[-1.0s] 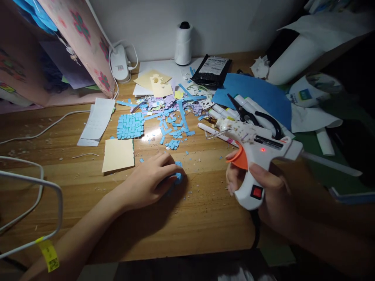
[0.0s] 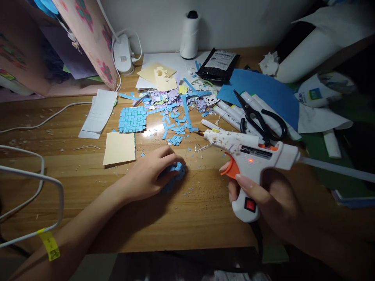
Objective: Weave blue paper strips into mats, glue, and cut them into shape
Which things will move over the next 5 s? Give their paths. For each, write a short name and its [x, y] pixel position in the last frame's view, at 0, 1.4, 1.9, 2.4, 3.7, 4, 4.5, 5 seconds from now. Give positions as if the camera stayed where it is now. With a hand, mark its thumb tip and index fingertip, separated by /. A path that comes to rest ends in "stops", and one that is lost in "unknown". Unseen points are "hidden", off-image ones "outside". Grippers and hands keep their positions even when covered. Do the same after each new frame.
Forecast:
white hot glue gun: [249, 160] [59, 147] [18, 153] [17, 154] [25, 142] stops
blue woven paper mat: [174, 176] [155, 182] [155, 182] [155, 182] [157, 181] [164, 161] [185, 166] [186, 188]
left hand: [176, 171]/[185, 166] [61, 167]/[70, 166] [19, 171]/[37, 177] [26, 171]/[37, 178] [155, 184]/[153, 163] [150, 162]/[152, 167] [156, 160]/[162, 135] [186, 183]/[182, 190]
right hand: [231, 175]/[236, 196] [200, 195]/[196, 203] [201, 192]/[198, 198] [201, 191]/[198, 199] [194, 177]/[189, 182] [197, 182]/[184, 191] [195, 172]/[208, 174] [199, 174]/[198, 170]

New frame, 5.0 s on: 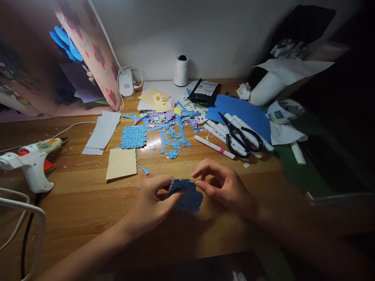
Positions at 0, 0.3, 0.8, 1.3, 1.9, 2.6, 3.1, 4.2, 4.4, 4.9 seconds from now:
blue woven paper mat: [185, 196] [188, 202] [183, 205] [183, 203] [182, 202] [179, 200] [183, 201] [184, 203] [184, 201] [185, 200]
right hand: [196, 182]/[194, 179] [192, 187]/[195, 186] [190, 186]/[195, 193] [189, 200]/[195, 200] [187, 201]/[196, 203] [195, 185]/[195, 195] [188, 193]/[195, 196] [195, 188]/[198, 185] [191, 195]/[190, 192] [195, 183]/[198, 186]

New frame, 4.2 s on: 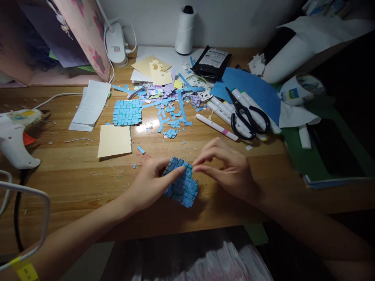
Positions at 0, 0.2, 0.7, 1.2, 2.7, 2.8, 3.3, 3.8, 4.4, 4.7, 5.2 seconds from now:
blue woven paper mat: [181, 183] [180, 181] [181, 179] [184, 179] [187, 183] [187, 183] [185, 181] [187, 188] [189, 192] [188, 190] [185, 182]
left hand: [186, 169]/[178, 181] [185, 167]/[173, 181] [184, 165]/[175, 179] [182, 164]/[168, 181] [185, 169]/[177, 186] [185, 170]/[179, 186] [184, 166]/[175, 184] [188, 172]/[183, 188] [189, 176]/[182, 193] [188, 173]/[179, 191] [183, 167]/[171, 186]
right hand: [194, 168]/[196, 165] [188, 175]/[188, 172] [194, 163]/[196, 166] [191, 171]/[192, 168] [195, 165]/[200, 167] [199, 162]/[204, 166] [213, 143]/[218, 146] [194, 176]/[190, 170] [195, 176]/[196, 176] [207, 150]/[209, 155] [197, 172]/[195, 159]

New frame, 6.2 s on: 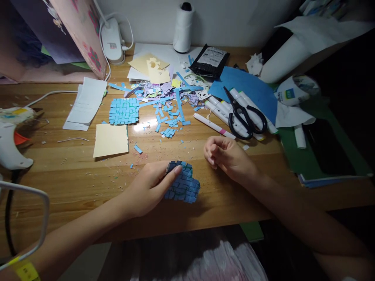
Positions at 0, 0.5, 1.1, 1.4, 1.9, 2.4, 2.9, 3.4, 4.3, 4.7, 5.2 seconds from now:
blue woven paper mat: [182, 183] [181, 183] [180, 188] [178, 181] [181, 177] [180, 177] [176, 181] [175, 173] [158, 156] [157, 156] [165, 164]
black scissors: [241, 112] [241, 112] [241, 112] [241, 112] [241, 112] [241, 112] [241, 112] [241, 112] [231, 111] [202, 165] [196, 182]
left hand: [180, 170]/[168, 186] [181, 170]/[174, 185] [183, 166]/[182, 184] [180, 166]/[171, 185] [179, 165]/[165, 184] [178, 165]/[163, 182] [180, 164]/[173, 181] [184, 170]/[180, 171] [166, 147]/[162, 150] [164, 145]/[162, 151] [169, 152]/[168, 157]
right hand: [208, 149]/[211, 157] [193, 166]/[196, 164] [204, 140]/[197, 117] [182, 175]/[193, 173] [190, 164]/[184, 168] [197, 160]/[199, 172] [196, 149]/[198, 153] [186, 163]/[190, 168] [228, 120]/[229, 114] [228, 158]/[185, 176] [210, 198]/[185, 198]

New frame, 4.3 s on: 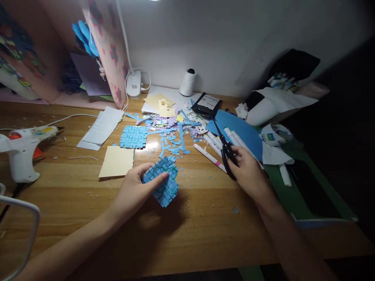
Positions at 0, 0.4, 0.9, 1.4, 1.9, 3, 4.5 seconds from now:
blue woven paper mat: [162, 181] [163, 182] [169, 190] [169, 191] [160, 185] stops
black scissors: [226, 148] [201, 195] [195, 211] [194, 211] [194, 213] [191, 212] [194, 215]
left hand: [170, 174]/[166, 176] [170, 172]/[166, 177] [174, 179]/[171, 183] [174, 181]/[171, 185] [169, 176]/[166, 176] [171, 179]/[165, 182] [172, 178]/[168, 179]
right hand: [223, 155]/[225, 150] [224, 191]/[186, 204] [209, 229]/[183, 229] [210, 229]/[190, 237] [206, 229]/[196, 226] [220, 225]/[187, 232] [220, 237]/[195, 232]

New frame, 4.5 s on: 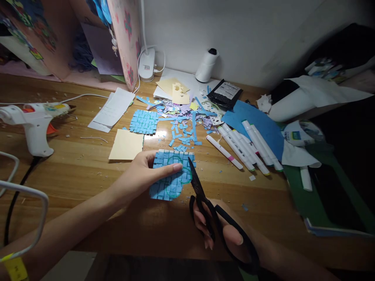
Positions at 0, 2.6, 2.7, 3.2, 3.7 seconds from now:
blue woven paper mat: [171, 175] [151, 188] [154, 186] [170, 177] [177, 179]
black scissors: [207, 208] [203, 227] [201, 226] [204, 214] [206, 215]
left hand: [184, 167]/[179, 168] [169, 178]/[156, 181] [171, 174]/[159, 179] [178, 159]/[168, 167] [181, 163]/[169, 172]
right hand: [237, 235]/[202, 223] [223, 257]/[209, 251] [227, 252]/[207, 250] [227, 230]/[202, 231] [228, 234]/[203, 226]

